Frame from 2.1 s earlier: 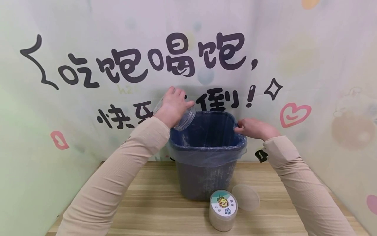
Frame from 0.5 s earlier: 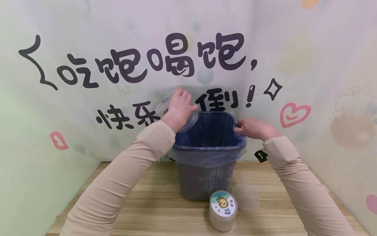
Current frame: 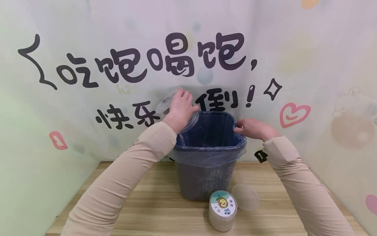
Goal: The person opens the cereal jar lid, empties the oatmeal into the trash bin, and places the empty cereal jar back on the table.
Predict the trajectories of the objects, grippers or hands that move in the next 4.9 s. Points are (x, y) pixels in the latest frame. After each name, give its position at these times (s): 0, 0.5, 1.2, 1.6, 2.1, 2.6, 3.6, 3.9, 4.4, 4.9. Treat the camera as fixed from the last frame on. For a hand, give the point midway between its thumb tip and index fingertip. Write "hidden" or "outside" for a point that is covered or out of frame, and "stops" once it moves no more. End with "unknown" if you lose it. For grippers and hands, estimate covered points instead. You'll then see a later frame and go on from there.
wide clear plastic jar: (178, 114) (185, 119) (188, 117) (190, 116) (191, 118) (180, 113) (162, 119) (156, 123) (153, 137) (152, 144)
left hand: (191, 111) (198, 117) unknown

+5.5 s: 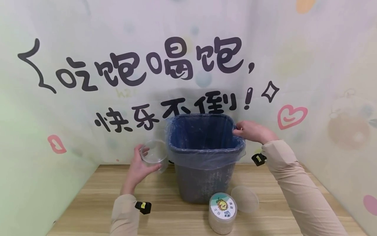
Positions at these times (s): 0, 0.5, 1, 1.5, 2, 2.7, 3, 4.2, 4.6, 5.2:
wide clear plastic jar: (155, 156) (158, 163) (160, 169) (161, 175) (162, 177) stops
small clear oatmeal jar: (222, 222) (222, 222) (222, 222) (222, 222) (222, 222) (222, 222) (222, 222) (222, 222) (218, 223) (212, 218)
left hand: (152, 156) (156, 162) (157, 168) (158, 173) (159, 175) (157, 166) (156, 161) (160, 163) (163, 165) (168, 178)
right hand: (234, 134) (234, 134) (234, 134) (233, 133) (233, 133) (232, 133) (232, 133) (227, 202) (218, 213) (214, 209)

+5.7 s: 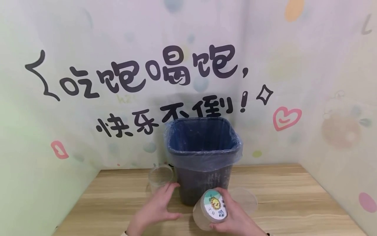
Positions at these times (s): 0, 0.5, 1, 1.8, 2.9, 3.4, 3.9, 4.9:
small clear oatmeal jar: (206, 212) (202, 211) (203, 210) (202, 213) (200, 221) (195, 217) (188, 216) (187, 221)
jar lid with cartoon label: (214, 205) (210, 205) (214, 206) (214, 210) (212, 220) (219, 213) (225, 217) (228, 220)
left hand: (181, 199) (200, 211) (208, 210) (204, 213) (202, 220) (193, 218) (187, 218) (185, 222)
right hand: (211, 207) (206, 206) (209, 206) (209, 204) (205, 220) (213, 216) (218, 219) (221, 223)

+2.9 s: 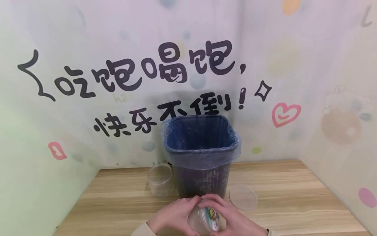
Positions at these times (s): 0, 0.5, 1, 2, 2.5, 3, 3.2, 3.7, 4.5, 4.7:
small clear oatmeal jar: (199, 219) (193, 215) (187, 214) (185, 219) (180, 214) (171, 209) (168, 211) (164, 214) stops
jar lid with cartoon label: (211, 218) (217, 211) (224, 215) (227, 218) stops
left hand: (201, 218) (192, 217) (186, 216) (184, 220) (179, 216) (170, 210) (168, 210) (163, 214) stops
right hand: (203, 218) (211, 214) (217, 217) (220, 221) (229, 200) (243, 173) (247, 156) (233, 124) (229, 132) (231, 133)

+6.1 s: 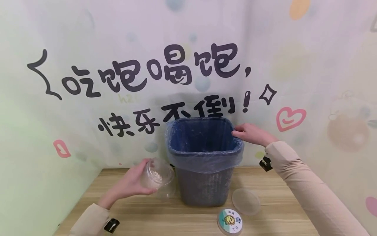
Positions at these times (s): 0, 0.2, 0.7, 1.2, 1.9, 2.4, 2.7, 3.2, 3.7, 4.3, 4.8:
small clear oatmeal jar: (155, 174) (152, 166) (150, 138) (161, 125) (169, 120) (170, 120) (169, 121) (168, 121) (169, 121) (170, 121) (172, 120)
left hand: (155, 176) (153, 167) (151, 140) (161, 125) (167, 119) (169, 118) (168, 119) (167, 119) (169, 120) stops

